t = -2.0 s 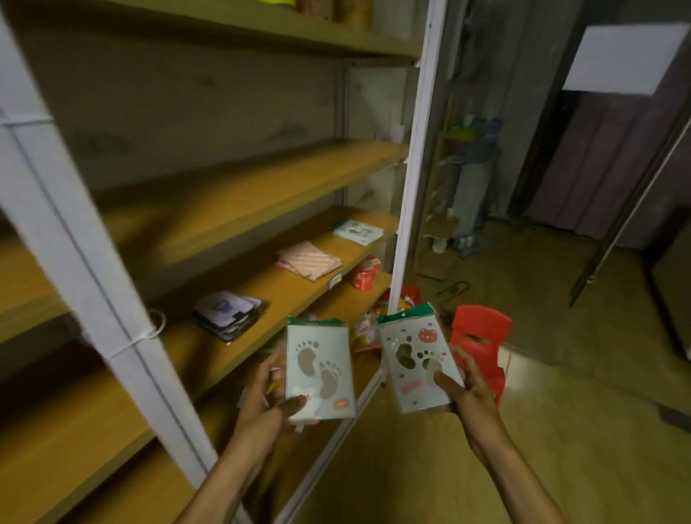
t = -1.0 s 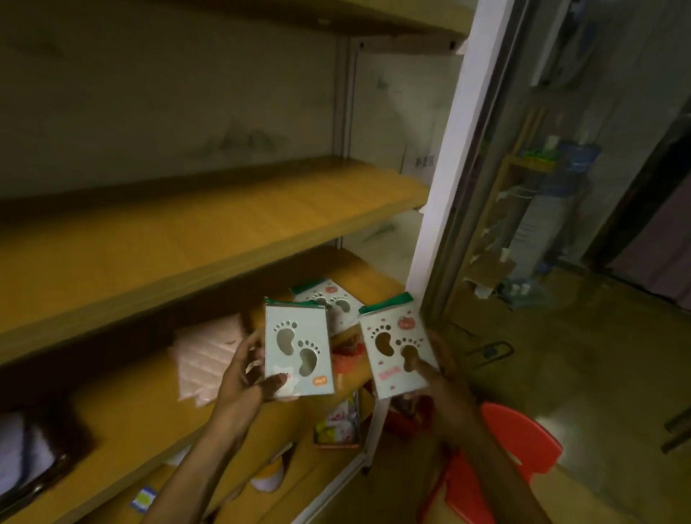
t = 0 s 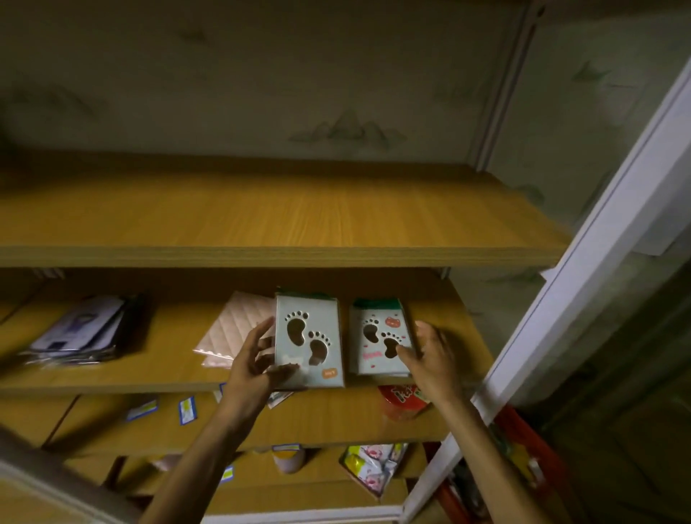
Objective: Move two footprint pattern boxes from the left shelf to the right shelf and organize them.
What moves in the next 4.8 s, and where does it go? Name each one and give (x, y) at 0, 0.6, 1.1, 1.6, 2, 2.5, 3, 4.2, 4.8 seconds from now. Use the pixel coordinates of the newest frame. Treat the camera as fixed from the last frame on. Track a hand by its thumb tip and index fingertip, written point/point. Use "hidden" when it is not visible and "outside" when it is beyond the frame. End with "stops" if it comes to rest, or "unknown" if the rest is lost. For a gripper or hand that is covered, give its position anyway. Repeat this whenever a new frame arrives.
footprint box with orange label: (309, 340) (374, 334) (380, 338) (380, 337) (379, 336) (384, 335) (381, 320) (385, 319) (386, 322)
footprint box with red and pink stickers: (383, 337) (406, 337) hidden hidden hidden hidden hidden hidden hidden
left hand: (296, 369)/(280, 318) (367, 351)/(346, 311) (366, 354)/(344, 310) (352, 356)/(330, 309) (379, 351)/(348, 319) (389, 360)/(372, 320) (385, 351)/(366, 303) (386, 345)/(369, 300) (396, 341)/(373, 335)
right hand: (397, 345)/(414, 322) (428, 351)/(441, 321) (427, 355)/(437, 325) (403, 345)/(413, 320) (388, 337)/(411, 315) (386, 353)/(405, 314) (384, 335)/(411, 301) (387, 336)/(414, 310) (390, 335)/(410, 319)

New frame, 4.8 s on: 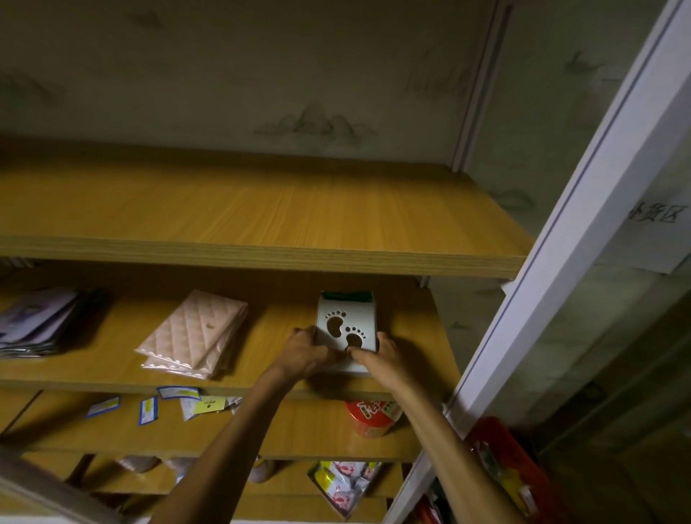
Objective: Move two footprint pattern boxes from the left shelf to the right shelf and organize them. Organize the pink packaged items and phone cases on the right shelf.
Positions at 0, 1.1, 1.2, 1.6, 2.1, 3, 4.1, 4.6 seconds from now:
stack of pink quilted packages: (193, 332) (193, 332) (193, 332) (193, 332) (198, 332) (203, 319) (206, 315) (210, 318)
left hand: (350, 353)/(331, 344) (197, 358)/(184, 313) (170, 357)/(160, 314) (138, 352)/(137, 315) (174, 351)/(171, 319) (167, 357)/(170, 294) (184, 349)/(160, 299) (180, 352)/(177, 318)
right hand: (348, 346)/(376, 329) (243, 351)/(260, 318) (227, 350)/(246, 316) (192, 350)/(231, 323) (195, 349)/(243, 320) (197, 340)/(243, 310) (202, 343)/(252, 312) (197, 348)/(240, 319)

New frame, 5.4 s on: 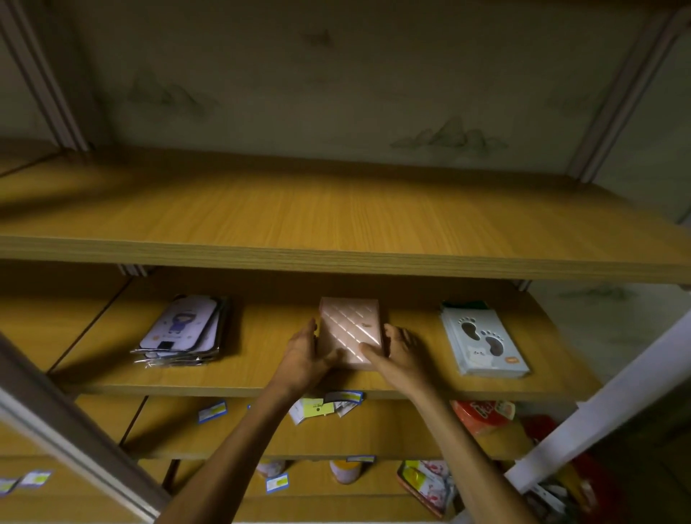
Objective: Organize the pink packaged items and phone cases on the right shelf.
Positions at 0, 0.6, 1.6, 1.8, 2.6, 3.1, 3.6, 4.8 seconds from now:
stack of purple cartoon phone cases: (181, 328) (181, 328) (186, 324) (188, 323) (198, 323) (201, 322) (204, 320) (190, 323)
left hand: (347, 349)/(320, 315) (243, 349)/(226, 303) (170, 346)/(171, 318) (172, 352)/(168, 315) (180, 364)/(169, 315) (183, 359)/(175, 319) (179, 355)/(173, 313) (175, 331)/(162, 306)
right hand: (361, 343)/(385, 321) (282, 346)/(297, 311) (177, 335)/(224, 315) (178, 345)/(220, 314) (177, 355)/(233, 324) (184, 355)/(228, 326) (186, 348)/(229, 323) (196, 329)/(238, 315)

